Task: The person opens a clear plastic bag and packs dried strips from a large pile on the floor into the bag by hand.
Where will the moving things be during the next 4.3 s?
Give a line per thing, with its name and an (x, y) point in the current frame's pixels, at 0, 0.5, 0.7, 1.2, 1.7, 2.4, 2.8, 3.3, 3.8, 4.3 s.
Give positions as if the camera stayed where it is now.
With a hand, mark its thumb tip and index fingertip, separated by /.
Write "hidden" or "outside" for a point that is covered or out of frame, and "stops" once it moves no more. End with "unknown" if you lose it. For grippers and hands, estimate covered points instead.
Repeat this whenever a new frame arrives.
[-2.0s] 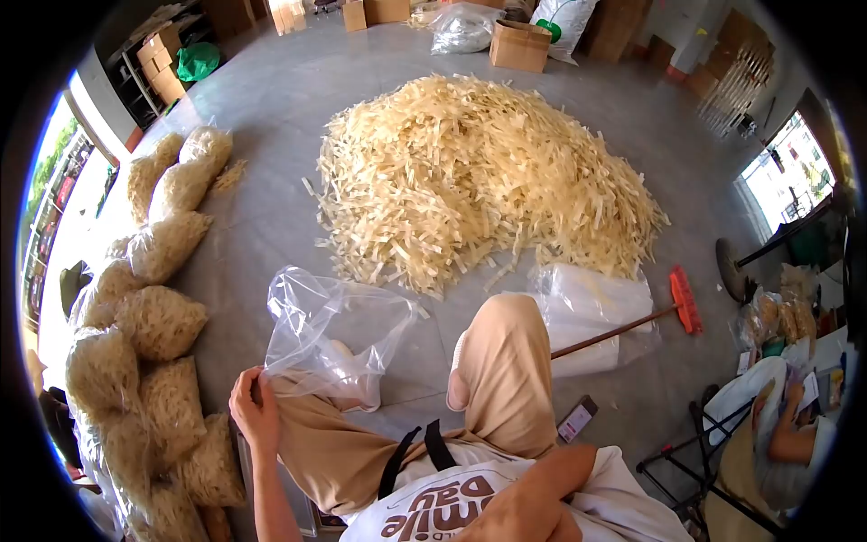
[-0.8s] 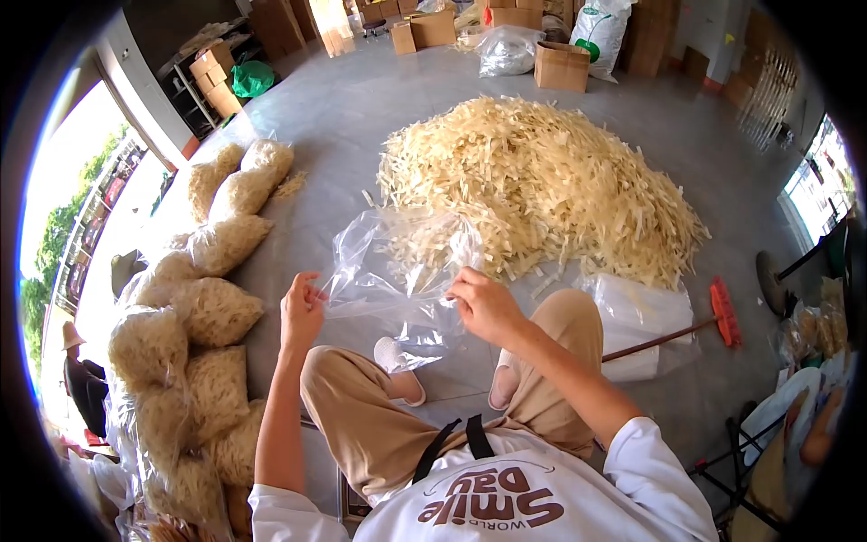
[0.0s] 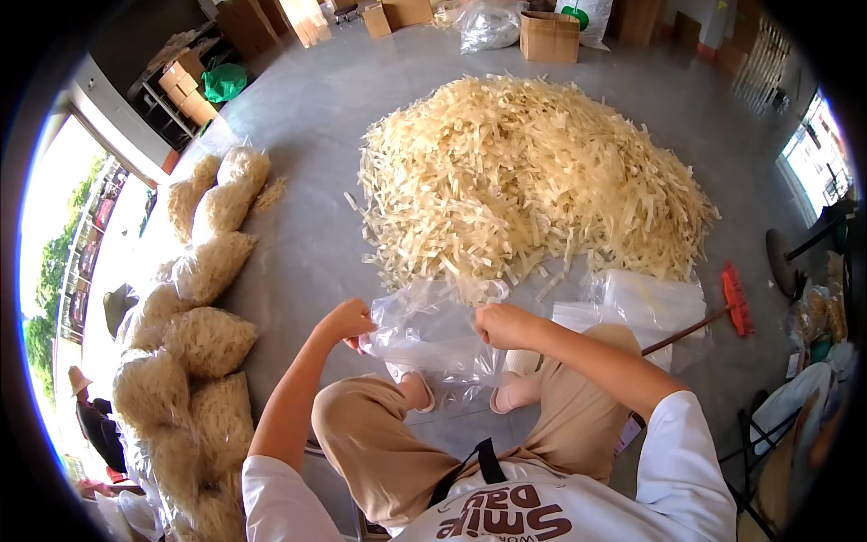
clear plastic bag: (433, 332) (452, 287) (451, 283) (452, 270) (445, 273) (445, 273) (445, 273) (448, 288) (449, 262) (449, 262)
single dried strip: hidden hidden (453, 220) (452, 221) (424, 224) (427, 231) hidden hidden hidden hidden
bunch of dried strips: hidden hidden hidden hidden hidden hidden hidden hidden (451, 243) (457, 221)
left hand: (374, 328)/(369, 331) (403, 322)/(407, 321) (408, 310)/(410, 310) (434, 275)/(429, 275) (421, 223)/(422, 221) (420, 230)/(423, 231) (390, 226)/(395, 225) (384, 247)/(383, 237) (402, 264)/(366, 255) (452, 247)/(443, 209)
right hand: (490, 333)/(487, 335) (467, 243)/(459, 241) (455, 224)/(452, 221) (452, 227)/(454, 221) (425, 225)/(426, 225) (433, 232)/(435, 232) (433, 229)/(435, 230) (464, 293)/(461, 297) (495, 219)/(519, 191) (451, 229)/(475, 213)

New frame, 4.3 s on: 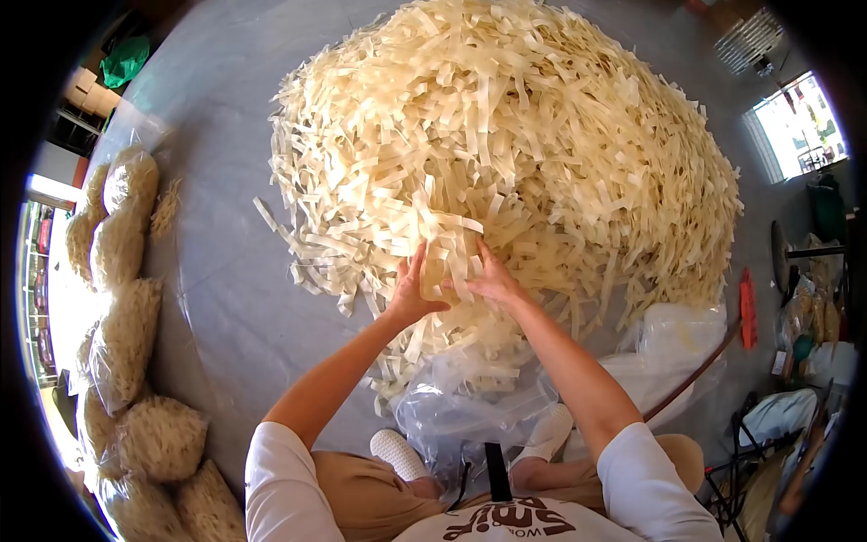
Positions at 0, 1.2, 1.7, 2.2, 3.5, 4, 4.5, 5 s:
clear plastic bag: (471, 409) (476, 427) (444, 416) (424, 414) (426, 402) stops
bunch of dried strips: (448, 257) (486, 318) (444, 390) (423, 395) (434, 395) stops
left hand: (447, 310)/(424, 240) (445, 370)/(430, 357) (393, 338)/(397, 352) (391, 338)/(392, 353) (303, 270)/(304, 264) (402, 257)/(406, 258) (372, 230)/(371, 227) (223, 295)/(226, 301)
right hand: (447, 288)/(478, 238) (520, 311)/(511, 294) (466, 424)/(441, 395) (441, 417)/(425, 395) (505, 293)/(499, 292) (496, 298)/(489, 297) (506, 301)/(498, 300) (543, 283)/(544, 270)

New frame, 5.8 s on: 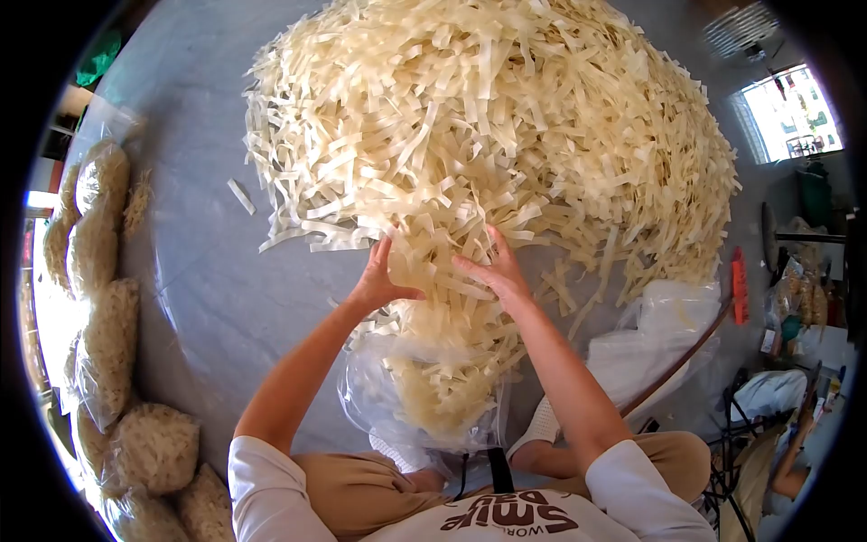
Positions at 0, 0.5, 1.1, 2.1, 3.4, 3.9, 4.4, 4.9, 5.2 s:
clear plastic bag: (425, 388) (425, 388) (425, 388) (425, 388) (425, 388) (425, 388) (421, 403) (408, 406) (408, 403)
bunch of dried strips: (436, 257) (493, 265) (461, 384) (440, 417) (440, 417) hidden hidden hidden hidden
bunch of dried strips: hidden hidden hidden hidden (482, 278) (435, 391) (433, 395) (428, 398) hidden
left hand: (423, 299)/(394, 224) (500, 297)/(503, 217) (402, 366)/(409, 309) (353, 315)/(336, 290) (457, 312)/(452, 246) (405, 423)/(422, 371) (375, 371)/(370, 366) (331, 371)/(326, 371) (331, 377)/(330, 361)
right hand: (454, 262)/(490, 227) (485, 279)/(501, 223) (485, 360)/(475, 318) (466, 342)/(467, 306) (491, 281)/(508, 246) (437, 380)/(446, 353) (398, 410)/(398, 383) (396, 433)/(398, 398) (460, 379)/(473, 368)

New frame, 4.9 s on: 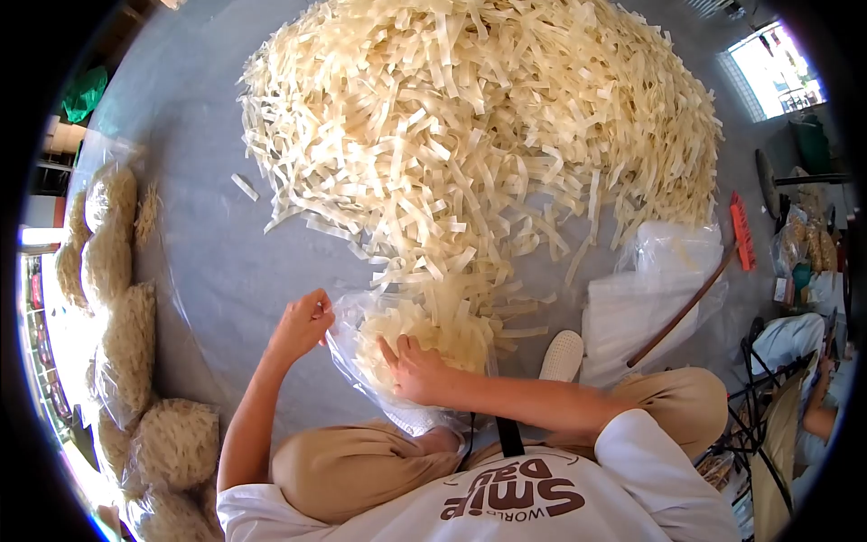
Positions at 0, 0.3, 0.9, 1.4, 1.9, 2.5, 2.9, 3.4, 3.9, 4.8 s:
clear plastic bag: (409, 355) (409, 357) (414, 347) (436, 356) (440, 361) (447, 343) (463, 332) (439, 318) stops
bunch of dried strips: hidden hidden hidden hidden hidden hidden hidden (415, 194) (427, 186) (471, 227)
left hand: (329, 316)/(325, 317) (330, 324)/(330, 312) (309, 345)/(299, 350) (321, 388)/(310, 392) (319, 381)/(316, 384) (335, 346)/(321, 353) (387, 288)/(395, 292) (365, 231)/(343, 226) (430, 231)/(386, 179) (455, 304)/(431, 203)
right hand: (398, 382)/(398, 346) (458, 324)/(470, 314) (542, 351)/(553, 344) (571, 359)/(578, 352) (585, 366)/(587, 360) (535, 323)/(542, 325) (473, 270)/(471, 283) (466, 175)/(485, 137) (428, 192)/(445, 156) (468, 280)/(449, 174)

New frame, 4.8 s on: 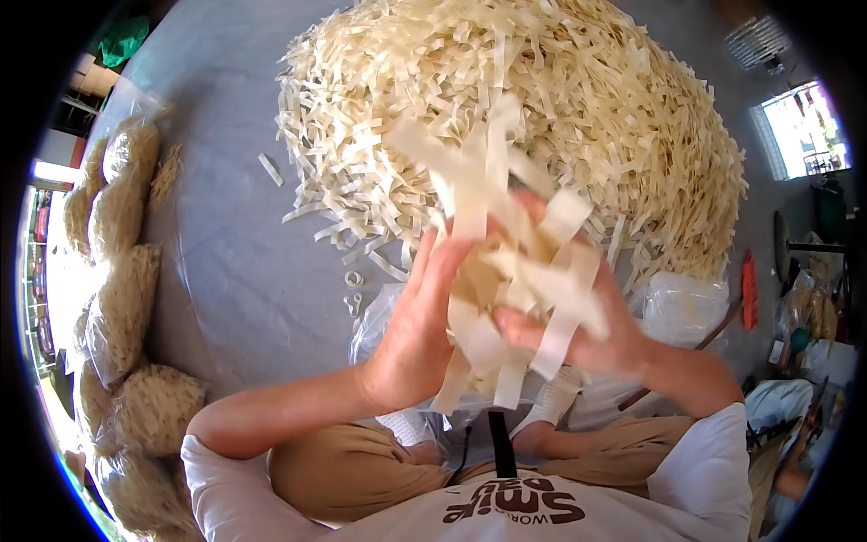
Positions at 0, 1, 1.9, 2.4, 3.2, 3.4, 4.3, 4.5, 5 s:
clear plastic bag: (406, 355) (406, 355) (406, 355) (406, 355) (406, 355) (406, 355) (406, 355) (406, 355) (448, 349)
bunch of dried strips: (508, 264) (453, 333) (453, 333) (453, 333) (453, 333) (453, 333) hidden hidden hidden
bunch of dried strips: hidden hidden hidden (408, 134) (473, 149) (516, 102) (452, 330) (452, 330) hidden
left hand: (483, 339)/(480, 239) (391, 270)/(382, 276) (333, 260)/(295, 238) (374, 158)/(326, 146) (464, 199)/(447, 131) (500, 179)/(483, 88) (395, 341)/(397, 327) (377, 291)/(371, 278) (372, 296)/(363, 293)
right hand: (508, 325)/(509, 218) (444, 294)/(436, 257) (495, 217)/(508, 168) (449, 144)/(476, 86) (469, 176)/(472, 166) (510, 158)/(517, 122) (524, 352)/(510, 332) (535, 307)/(539, 300) (549, 350)/(552, 350)

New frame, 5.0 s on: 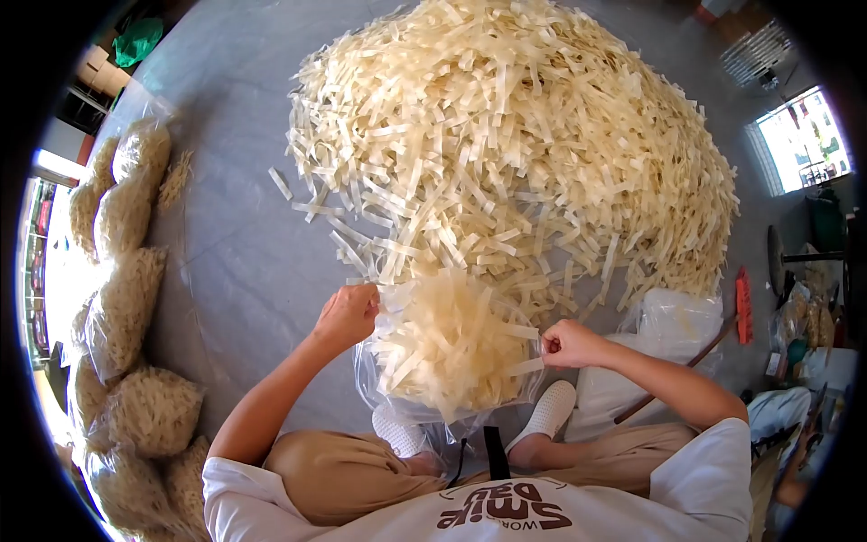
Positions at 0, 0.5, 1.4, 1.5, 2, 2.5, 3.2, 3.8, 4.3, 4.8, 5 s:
clear plastic bag: (450, 355) (461, 356) (463, 358) (463, 358) (463, 358) (463, 358) (463, 358) (457, 354) (453, 365) (443, 381) (440, 394)
bunch of dried strips: hidden hidden (438, 240) (438, 235) (442, 225) (461, 160) (455, 344) (454, 342) hidden hidden hidden
left hand: (378, 307)/(369, 303) (362, 328)/(355, 328) (397, 277)/(351, 244) (417, 271)/(378, 224) (440, 266)/(424, 209) (451, 246)/(446, 161) (372, 365)/(428, 360) (381, 370)/(373, 372) (342, 398)/(345, 412) (289, 422)/(297, 433) (271, 452)/(281, 458)
right hand: (546, 360)/(548, 360) (570, 363)/(581, 356) (487, 231)/(516, 194) (468, 241)/(492, 204) (448, 241)/(464, 208) (482, 224)/(487, 158) (529, 377)/(493, 338) (547, 347)/(561, 350) (575, 342)/(587, 354) (597, 338)/(611, 356) (610, 355)/(618, 370)

